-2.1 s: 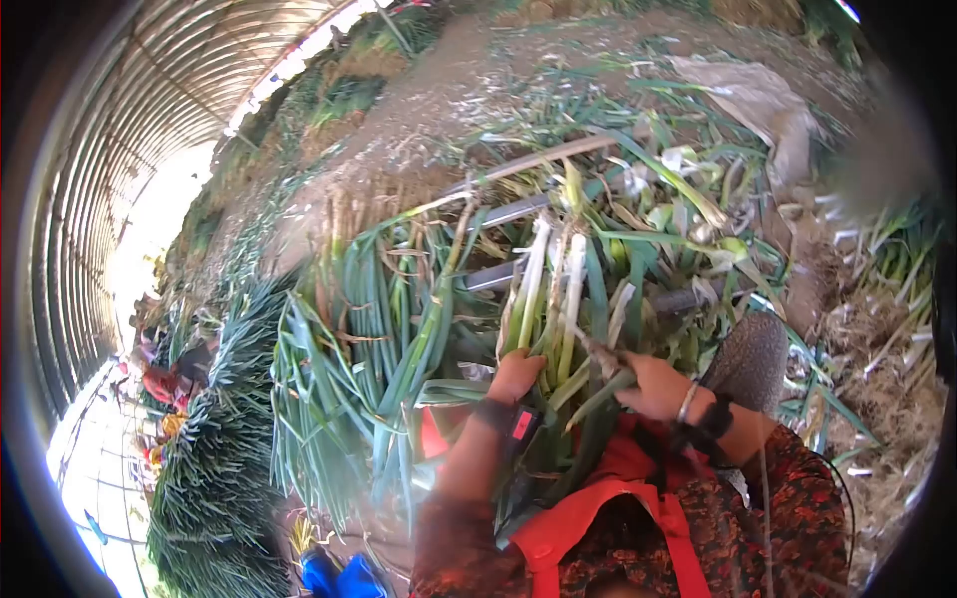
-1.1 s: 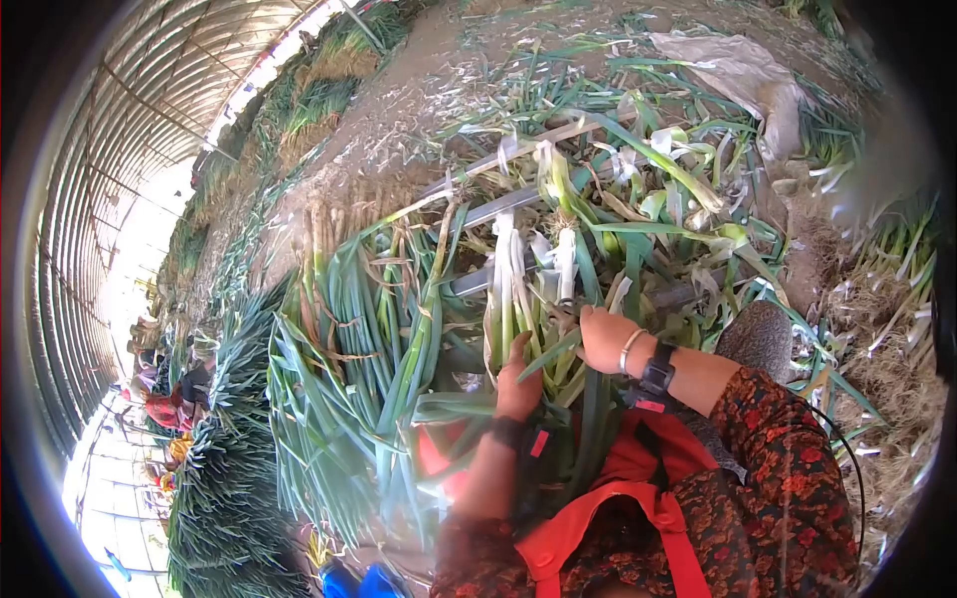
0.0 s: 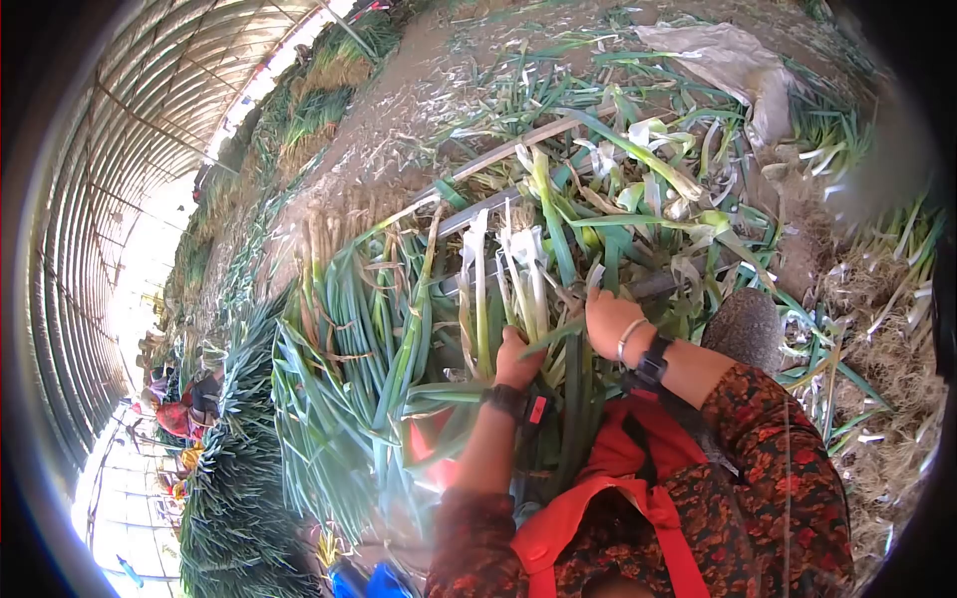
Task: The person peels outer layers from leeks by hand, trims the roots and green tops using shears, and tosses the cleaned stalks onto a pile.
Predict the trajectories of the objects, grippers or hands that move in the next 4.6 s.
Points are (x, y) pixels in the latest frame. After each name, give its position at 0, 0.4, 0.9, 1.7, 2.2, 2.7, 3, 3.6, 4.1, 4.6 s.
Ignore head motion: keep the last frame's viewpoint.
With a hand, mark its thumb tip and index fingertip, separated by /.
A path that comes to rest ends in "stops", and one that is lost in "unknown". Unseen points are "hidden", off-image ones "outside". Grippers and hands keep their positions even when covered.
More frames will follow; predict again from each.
metal shears: (574, 305) (577, 324) hidden hidden hidden hidden hidden hidden hidden hidden
bunch of leeks: (526, 317) (529, 321) (532, 320) (543, 373) (551, 394) (549, 408) (547, 415) (531, 416) (548, 389) (617, 229)
left hand: (542, 347)/(519, 338) (553, 351)/(520, 340) (542, 362)/(517, 348) (526, 438)/(509, 419) (523, 462)/(508, 442) (518, 468)/(504, 451) (515, 475)/(504, 458) (506, 472)/(494, 450) (547, 434)/(537, 393) (415, 399)/(389, 361)
right hand: (600, 323)/(600, 292) (605, 347)/(604, 321) (614, 319)/(601, 271) (604, 200)/(622, 202) (625, 321)/(624, 289) (620, 310)/(629, 308) (650, 236)/(666, 232) (683, 204)/(685, 204) (551, 370)/(550, 365) (734, 267)/(734, 254)

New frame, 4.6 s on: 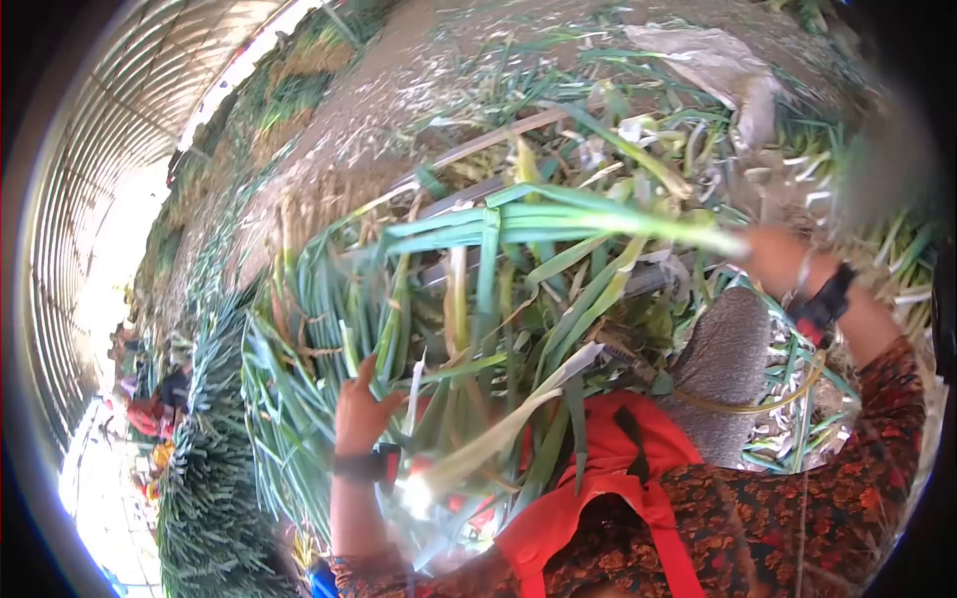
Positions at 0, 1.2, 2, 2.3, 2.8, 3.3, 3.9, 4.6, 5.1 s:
trimmed leek: (456, 321) (527, 269) (562, 361) (620, 296) (867, 236) hidden hidden hidden hidden
left hand: (396, 397)/(369, 356) (515, 306)/(507, 295) (501, 427)/(504, 407) (551, 377)/(546, 342) unknown
right hand: (731, 267)/(731, 254) (728, 194)/(726, 189) (707, 180)/(710, 178) (618, 246)/(634, 226) unknown

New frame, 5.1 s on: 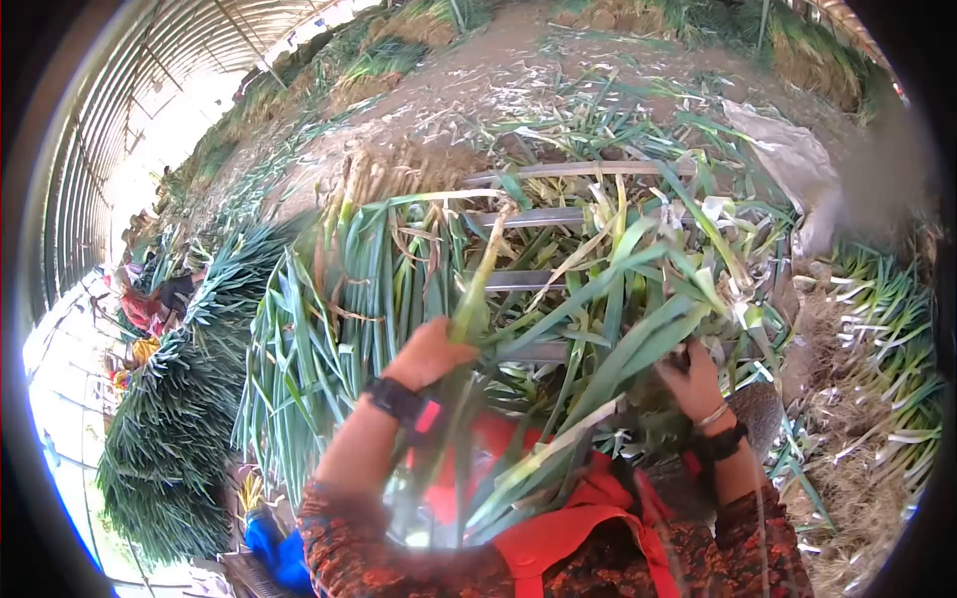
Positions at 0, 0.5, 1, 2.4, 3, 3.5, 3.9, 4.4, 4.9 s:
metal shears: (679, 359) (584, 423) (554, 327) (656, 335) (656, 329) (658, 338) (582, 402) (545, 367) (519, 321)
leek with green leaves: (471, 311) (522, 351) (516, 349) (517, 397) stops
leek with green leaves: hidden hidden hidden hidden (411, 280) (489, 314) (519, 344) (507, 341) (495, 329)
left hand: (476, 353)/(454, 334) (531, 399)/(508, 382) (522, 395)/(506, 369) (414, 304)/(385, 288) (440, 434)/(448, 416) (498, 326)/(481, 322) (541, 371)/(517, 356) (532, 364)/(519, 359) (522, 363)/(520, 357)
right hand: (654, 373)/(664, 349) (601, 465)/(598, 442) (570, 372)/(568, 356) (647, 347)/(664, 320) (647, 353)/(665, 328) (649, 351)/(667, 332) (614, 451)/(601, 423) (541, 380)/(537, 360) (522, 340)/(521, 317)

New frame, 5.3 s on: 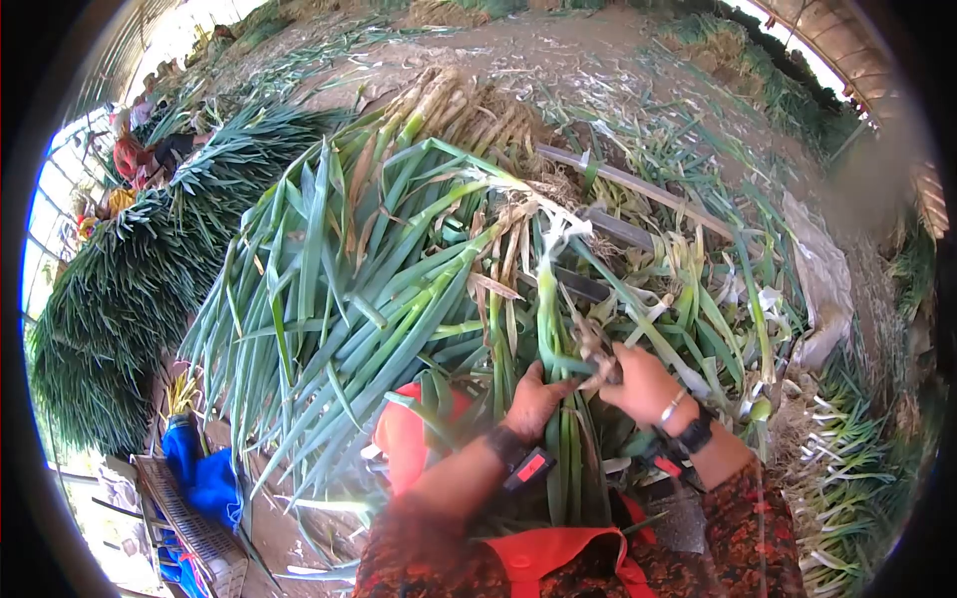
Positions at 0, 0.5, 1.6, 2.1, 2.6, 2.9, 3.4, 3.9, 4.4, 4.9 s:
metal shears: (594, 344) (590, 323) (610, 365) (616, 426) (664, 440) (692, 426) (697, 425) (697, 428) (698, 428) (718, 457)
leek with green leaves: (549, 326) (557, 331) (561, 355) (555, 357) (559, 354) (539, 339) (412, 374) (451, 315) (434, 387) (471, 538)
left hand: (576, 380)/(567, 364) (571, 381)/(553, 342) (570, 374)/(568, 371) (555, 370)/(562, 369) (574, 379)/(548, 347) (561, 363)/(533, 305) (388, 418)/(395, 383) (475, 301)/(466, 295) (436, 406)/(424, 399) (464, 562)/(462, 540)
right hand: (604, 390)/(616, 362) (596, 364)/(610, 339) (625, 410)/(632, 387) (635, 478)/(638, 434) (658, 482)/(677, 451) (679, 455)/(699, 437) (679, 455)/(700, 436) (678, 454)/(698, 434) (678, 451)/(699, 434) (496, 495)/(503, 486)

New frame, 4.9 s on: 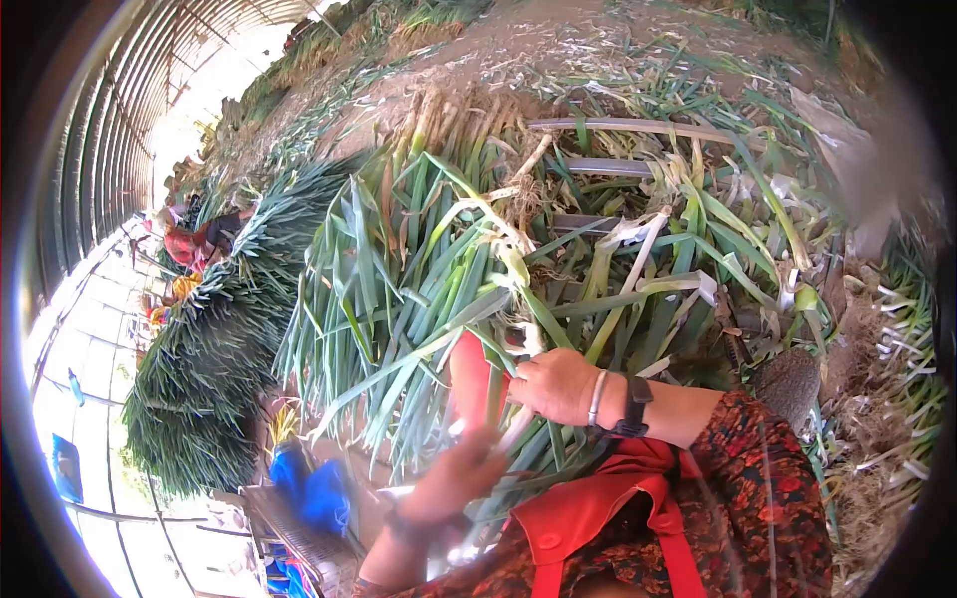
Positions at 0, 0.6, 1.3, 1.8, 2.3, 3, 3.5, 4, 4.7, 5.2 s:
leek with green leaves: (604, 332) (622, 299) (633, 276) (605, 352) (495, 371) (681, 329) (903, 375) hidden hidden hidden
leek with green leaves: (505, 441) (552, 362) hidden hidden hidden hidden hidden hidden hidden hidden
left hand: (499, 463)/(500, 446) (510, 421)/(515, 395) (622, 323)/(610, 306) (569, 405)/(566, 335) (468, 428)/(469, 378) (540, 437)/(559, 380) unknown
right hand: (524, 400)/(528, 390) (579, 320)/(582, 327) (638, 318)/(626, 292) (698, 259)/(694, 234) (788, 202)/(799, 188) (811, 285)/(803, 257) unknown

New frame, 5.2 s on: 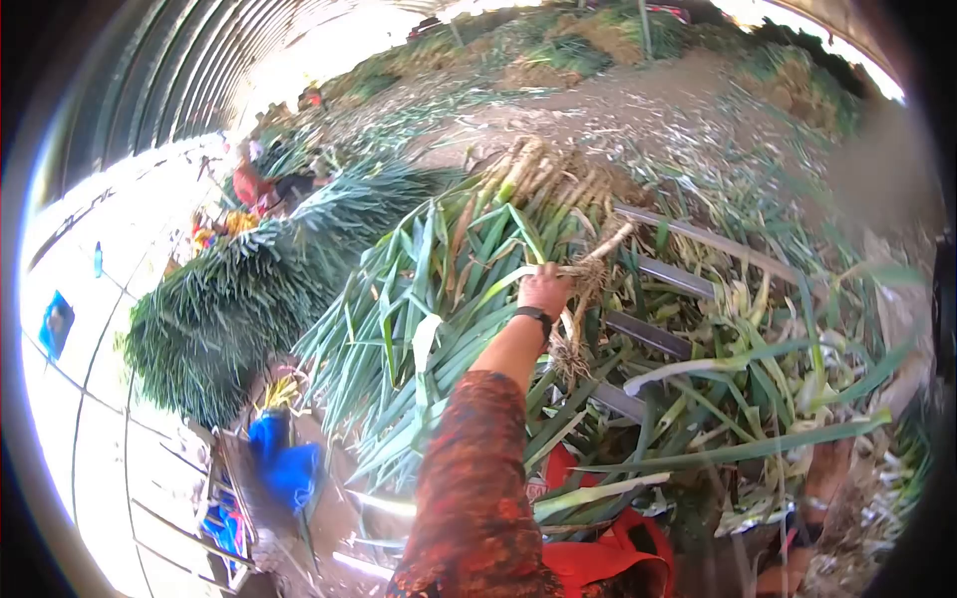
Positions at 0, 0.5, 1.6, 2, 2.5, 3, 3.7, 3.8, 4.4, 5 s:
metal shears: hidden hidden hidden (652, 496) (633, 462) (639, 426) (667, 415) (670, 427) (703, 443) (702, 444)
leek with green leaves: (535, 251) (613, 364) (617, 415) (605, 409) (598, 415) (597, 418) (606, 414) (611, 414) (620, 435) (620, 435)
leek with green leaves: hidden hidden hidden hidden hidden hidden hidden (510, 317) (491, 290) (545, 347)
left hand: (559, 292)/(567, 284) (657, 422)/(653, 408) (596, 454)/(606, 423) (594, 433)/(594, 428) (588, 422)/(587, 405) (578, 423)/(594, 404) (599, 436)/(591, 416) (601, 438)/(596, 419) (482, 304)/(480, 304) (553, 383)/(536, 365)
right hand: (851, 434)/(845, 425) (716, 461)/(743, 436) (706, 484)/(732, 460) (640, 537)/(648, 504) (628, 508)/(646, 487) (630, 467)/(649, 448) (663, 455)/(683, 426) (667, 470)/(687, 440) (686, 477)/(724, 444) (689, 478)/(722, 446)

